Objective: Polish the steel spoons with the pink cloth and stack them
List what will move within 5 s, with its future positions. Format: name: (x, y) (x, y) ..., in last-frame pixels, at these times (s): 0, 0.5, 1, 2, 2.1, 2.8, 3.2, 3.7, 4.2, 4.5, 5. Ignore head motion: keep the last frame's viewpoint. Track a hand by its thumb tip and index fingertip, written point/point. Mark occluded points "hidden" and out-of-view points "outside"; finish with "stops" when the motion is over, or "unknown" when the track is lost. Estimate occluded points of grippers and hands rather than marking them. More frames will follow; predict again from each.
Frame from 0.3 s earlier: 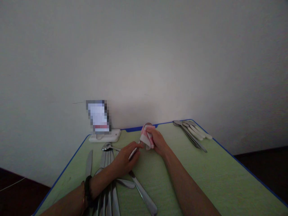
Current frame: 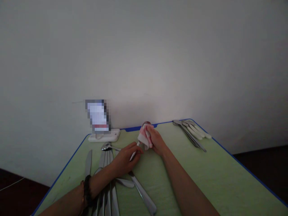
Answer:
steel spoon: (139, 143) (145, 140) (144, 136) (136, 140) (136, 141) (133, 141) (130, 142) (125, 142) (122, 141) (121, 138) (124, 137)
pink and white cloth: (145, 136) (149, 134) (148, 133) (146, 138) (146, 138) (144, 139) (145, 138) (144, 142) stops
left hand: (139, 153)/(142, 155) (143, 159)/(146, 160) (139, 152)/(146, 148) (133, 147)/(132, 152) (136, 148)/(136, 151) (133, 143)/(140, 136) (131, 141)/(139, 139) (131, 140)/(136, 133) (129, 137)/(135, 134) (127, 136)/(131, 139) (136, 142)/(133, 140)
right hand: (146, 125)/(144, 132) (150, 122)/(147, 130) (151, 122)/(147, 128) (145, 127)/(144, 132) (145, 128)/(145, 133) (143, 130)/(142, 133) (143, 131)/(142, 126) (141, 134)/(139, 135) (139, 135)/(137, 134) (139, 136)/(139, 137) (139, 137)/(140, 138)

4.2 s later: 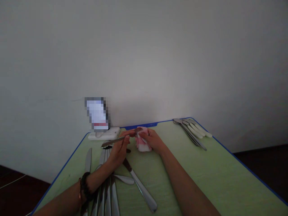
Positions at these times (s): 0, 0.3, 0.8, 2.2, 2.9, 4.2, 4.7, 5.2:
steel spoon: (122, 139) (121, 136) (124, 135) (118, 135) (121, 139) (141, 136) (142, 139) (140, 142)
left hand: (129, 135)/(135, 133) (127, 134)/(131, 137) (136, 140)/(133, 138) (132, 137)/(132, 139) (130, 137)/(132, 138) (138, 147)/(140, 153) (140, 152)/(142, 156) (140, 154)/(143, 160)

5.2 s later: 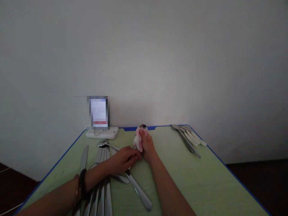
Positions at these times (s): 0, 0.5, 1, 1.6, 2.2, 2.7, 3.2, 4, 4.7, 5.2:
steel spoon: (138, 144) (138, 142) (141, 141) (138, 138) (143, 138) (145, 137) (143, 138) (143, 136) (142, 138) (142, 138)
pink and white cloth: (140, 138) (138, 137) (143, 136) (137, 139) (146, 135) (145, 136) (142, 137) stops
left hand: (137, 156)/(140, 162) (137, 153)/(139, 159) (138, 157)/(140, 159) (135, 153)/(138, 158) (135, 147)/(139, 147) (139, 151)/(139, 144) (139, 156)/(138, 151) (136, 150)/(137, 145) (137, 151)/(138, 145) (137, 155)/(139, 147)

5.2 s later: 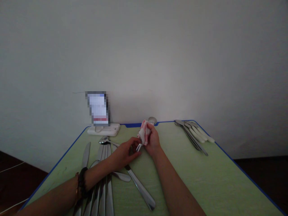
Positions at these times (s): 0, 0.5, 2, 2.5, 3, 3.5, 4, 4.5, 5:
pink and white cloth: (144, 133) (145, 132) (146, 131) (140, 132) (150, 127) (149, 129) (146, 130) stops
left hand: (140, 152)/(141, 144) (137, 144)/(139, 137) (139, 145)/(135, 157) (137, 141)/(134, 151) (136, 140)/(135, 150) (136, 142)/(133, 152) (140, 149)/(133, 158) (139, 145)/(134, 154) (137, 142)/(134, 151)
right hand: (147, 123)/(145, 126) (148, 122)/(146, 127) (152, 120)/(146, 123) (144, 122)/(138, 126) (157, 119)/(152, 124) (155, 118)/(151, 124) (149, 119)/(146, 124) (148, 120)/(144, 125) (151, 119)/(147, 125)

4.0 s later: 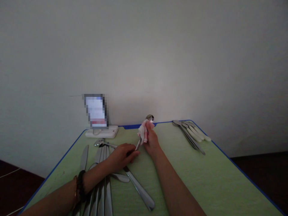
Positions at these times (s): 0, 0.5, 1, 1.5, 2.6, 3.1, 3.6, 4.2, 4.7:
steel spoon: (142, 136) (142, 133) (141, 134) (140, 137) (142, 142) (139, 141) (143, 140) (141, 136) (153, 126)
pink and white cloth: (144, 131) (143, 131) (144, 131) (148, 129) (143, 132) (142, 132) (144, 132) (147, 131) (152, 128)
left hand: (138, 151)/(132, 160) (137, 146)/(132, 155) (135, 143)/(133, 153) (131, 144)/(127, 157) (140, 161)/(135, 162) (135, 156)/(133, 158) (135, 154)/(129, 161) (136, 144)/(135, 155) (136, 144)/(135, 155)
right hand: (147, 120)/(143, 125) (146, 121)/(142, 127) (148, 120)/(145, 126) (154, 121)/(150, 128) (144, 123)/(143, 126) (142, 123)/(141, 126) unknown

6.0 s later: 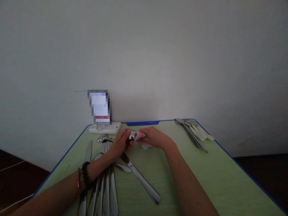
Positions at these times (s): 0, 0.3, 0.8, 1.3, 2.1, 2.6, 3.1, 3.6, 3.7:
steel spoon: (140, 136) (140, 133) (137, 134) (139, 133) (139, 135) (143, 137) (138, 141) (145, 137) (142, 135)
pink and white cloth: (142, 140) (146, 136) (142, 138) (147, 136) (144, 138) (157, 139) (147, 150) (164, 140) (161, 137)
left hand: (132, 130)/(131, 136) (131, 128)/(130, 135) (132, 131)/(133, 130) (136, 134)/(133, 127) (138, 137)/(135, 131) (136, 137)/(134, 136) (137, 140)/(136, 144) (132, 133)/(134, 144) (132, 131)/(133, 143)
right hand: (140, 140)/(139, 140) (145, 137)/(141, 136) (140, 138)/(139, 140) (144, 137)/(142, 136) (142, 139)/(141, 140) (153, 141)/(150, 138) (137, 147)/(142, 150) (153, 137)/(159, 142) (151, 133)/(156, 138)

